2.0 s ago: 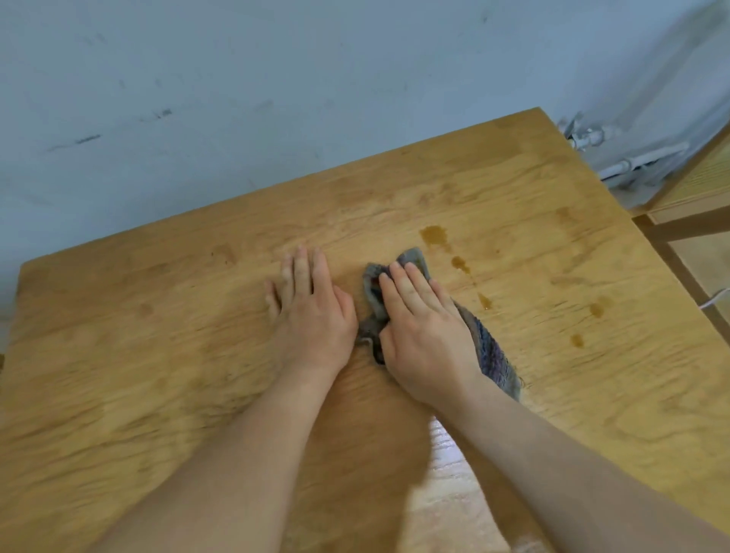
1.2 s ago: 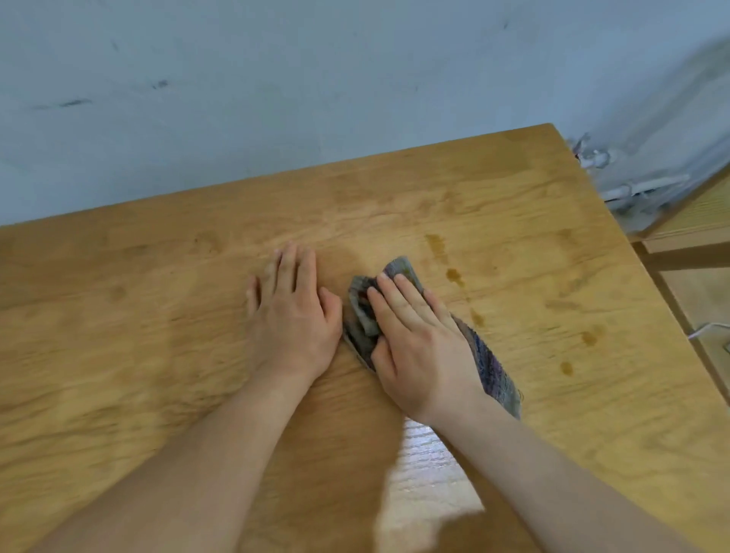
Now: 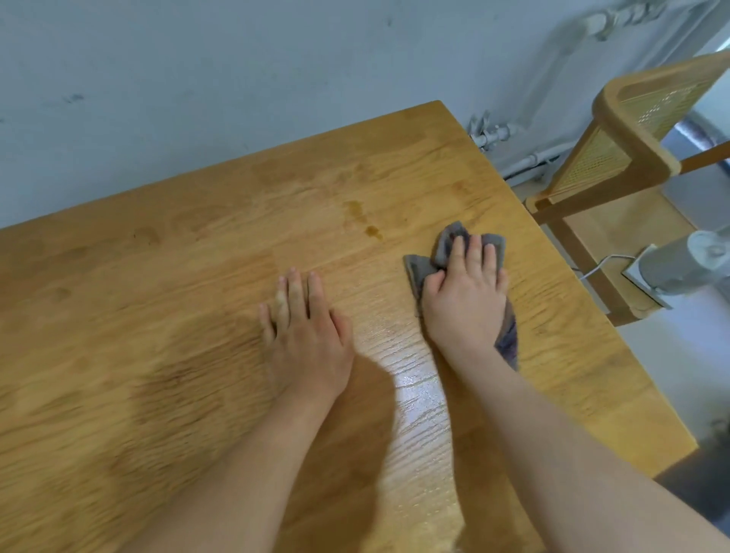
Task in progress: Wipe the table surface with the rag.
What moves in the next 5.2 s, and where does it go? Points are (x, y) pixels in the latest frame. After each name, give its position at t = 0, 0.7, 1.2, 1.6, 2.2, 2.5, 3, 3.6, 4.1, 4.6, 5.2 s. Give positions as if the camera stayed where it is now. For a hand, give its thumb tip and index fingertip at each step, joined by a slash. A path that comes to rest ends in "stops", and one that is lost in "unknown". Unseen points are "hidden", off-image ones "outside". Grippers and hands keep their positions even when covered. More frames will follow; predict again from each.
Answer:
gray striped rag: (468, 287) (382, 279) (371, 282) (420, 238) (387, 235) (422, 203) (418, 183) (414, 164) (390, 161) (399, 141) (474, 191)
left hand: (333, 307)/(308, 270) (328, 307)/(306, 276) (327, 312)/(306, 282) (328, 309)/(308, 278) (314, 238)/(296, 217) (303, 234)/(288, 215) (302, 238)/(286, 211) (305, 234)/(288, 208) (308, 236)/(291, 211) (367, 212)/(342, 187) (367, 213)/(343, 187)
right hand: (438, 273)/(458, 238) (343, 283)/(333, 247) (330, 290)/(323, 258) (387, 230)/(391, 196) (353, 227)/(356, 192) (393, 197)/(390, 173) (391, 182)/(384, 162) (392, 159)/(392, 137) (363, 159)/(356, 135) (376, 139)/(366, 119) (445, 184)/(445, 159)

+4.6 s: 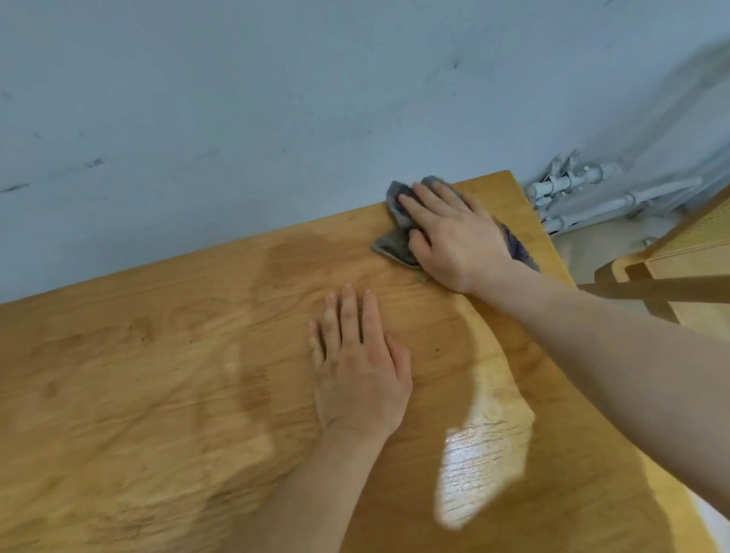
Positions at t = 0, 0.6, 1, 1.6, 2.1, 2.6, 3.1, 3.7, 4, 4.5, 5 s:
gray striped rag: (447, 228) (541, 315) outside (613, 409) (507, 217) (538, 270) (654, 490) outside outside outside outside
left hand: (389, 335)/(364, 290) (388, 336)/(365, 291) (425, 363)/(406, 313) (497, 309)/(480, 261) (503, 307)/(482, 259) (502, 308)/(482, 259) (496, 316)/(482, 271) outside/(642, 518) outside outside outside
right hand: (416, 227)/(409, 193) (499, 305)/(505, 262) (629, 551)/(643, 484) (584, 345)/(621, 398) (493, 168)/(501, 197) (528, 220)/(540, 258) (664, 438)/(660, 486) outside outside outside outside

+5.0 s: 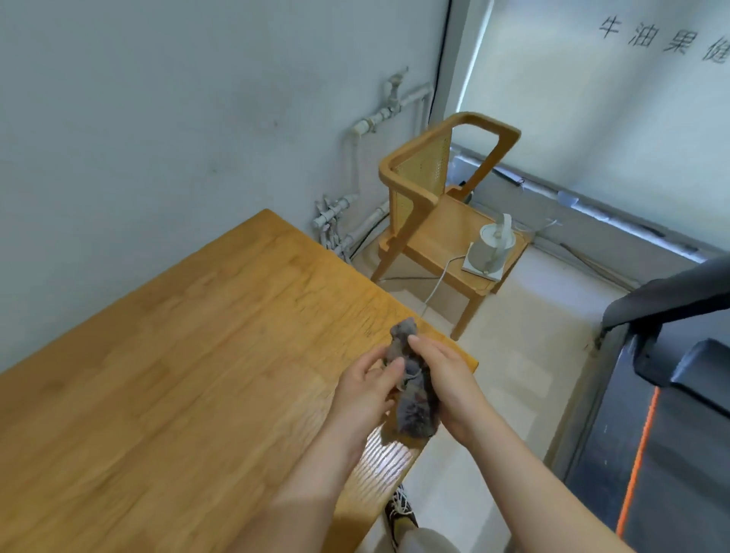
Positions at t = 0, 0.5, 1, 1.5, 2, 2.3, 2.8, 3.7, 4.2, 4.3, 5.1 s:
gray striped rag: (413, 382) (358, 286) (303, 248) (250, 219) (209, 248) (206, 244) (185, 271) outside outside outside outside
left hand: (402, 360)/(399, 346) (320, 296)/(303, 278) (255, 285)/(249, 266) (257, 290)/(253, 272) (246, 291)/(247, 280) (184, 229)/(189, 224) (171, 252)/(176, 280) outside outside outside outside
right hand: (407, 340)/(393, 344) (364, 278)/(377, 262) (291, 259)/(315, 230) (239, 222)/(250, 218) (192, 259)/(198, 254) (191, 245)/(194, 242) (210, 225)/(208, 221) (76, 341)/(79, 319) (75, 340)/(80, 320) (77, 340)/(82, 320) (45, 394)/(45, 372)

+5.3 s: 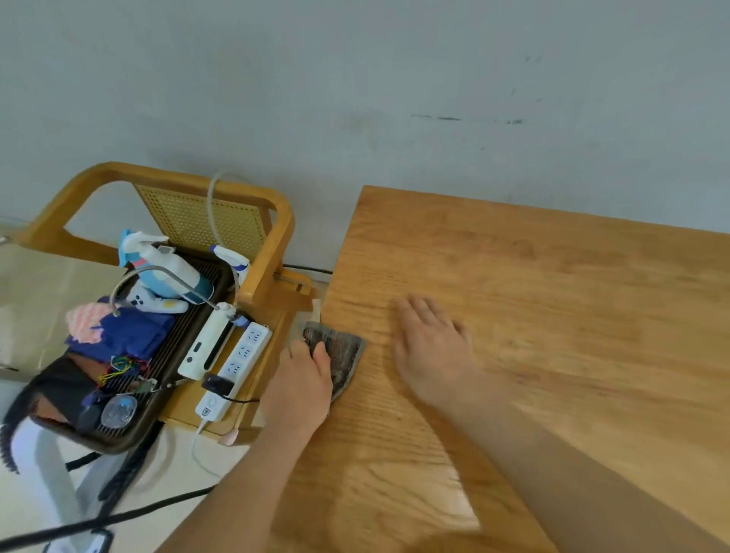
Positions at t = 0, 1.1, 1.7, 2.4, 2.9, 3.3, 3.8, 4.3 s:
gray striped rag: (331, 359) outside outside outside outside outside outside outside
left hand: (318, 341)/(309, 358) outside outside outside outside outside outside outside
right hand: (400, 332)/(399, 294) outside outside outside outside outside outside outside

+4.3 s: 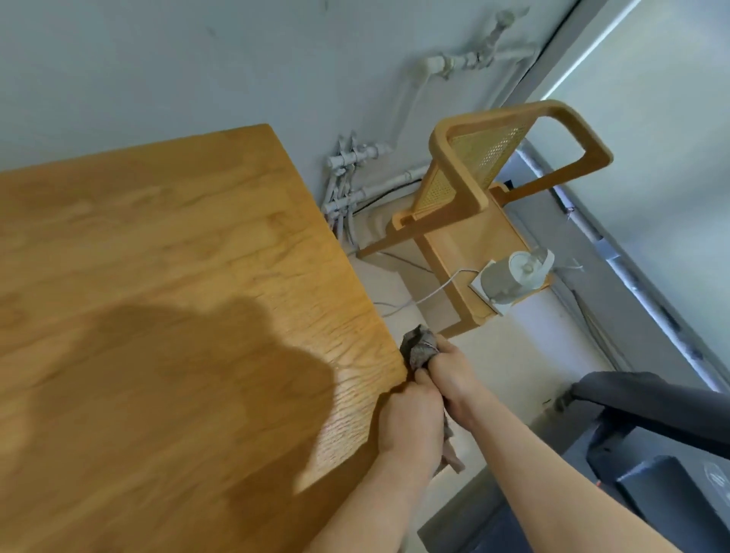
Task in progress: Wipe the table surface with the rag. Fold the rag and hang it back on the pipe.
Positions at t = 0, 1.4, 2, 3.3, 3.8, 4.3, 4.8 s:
gray striped rag: (423, 363) (165, 201) (272, 404) (308, 415) (455, 234) (544, 111) (514, 30)
left hand: (425, 400)/(420, 379) (62, 225)/outside (269, 542)/(262, 514) (232, 436)/(213, 418) (404, 227)/(407, 219) (509, 72)/(527, 57) (472, 34)/(476, 2)
right hand: (423, 361)/(405, 339) (236, 94)/(252, 63) (376, 413)/(386, 414) (365, 336)/(353, 331) (511, 227)/(517, 215) (576, 91)/(564, 87) (546, 16)/(544, 6)

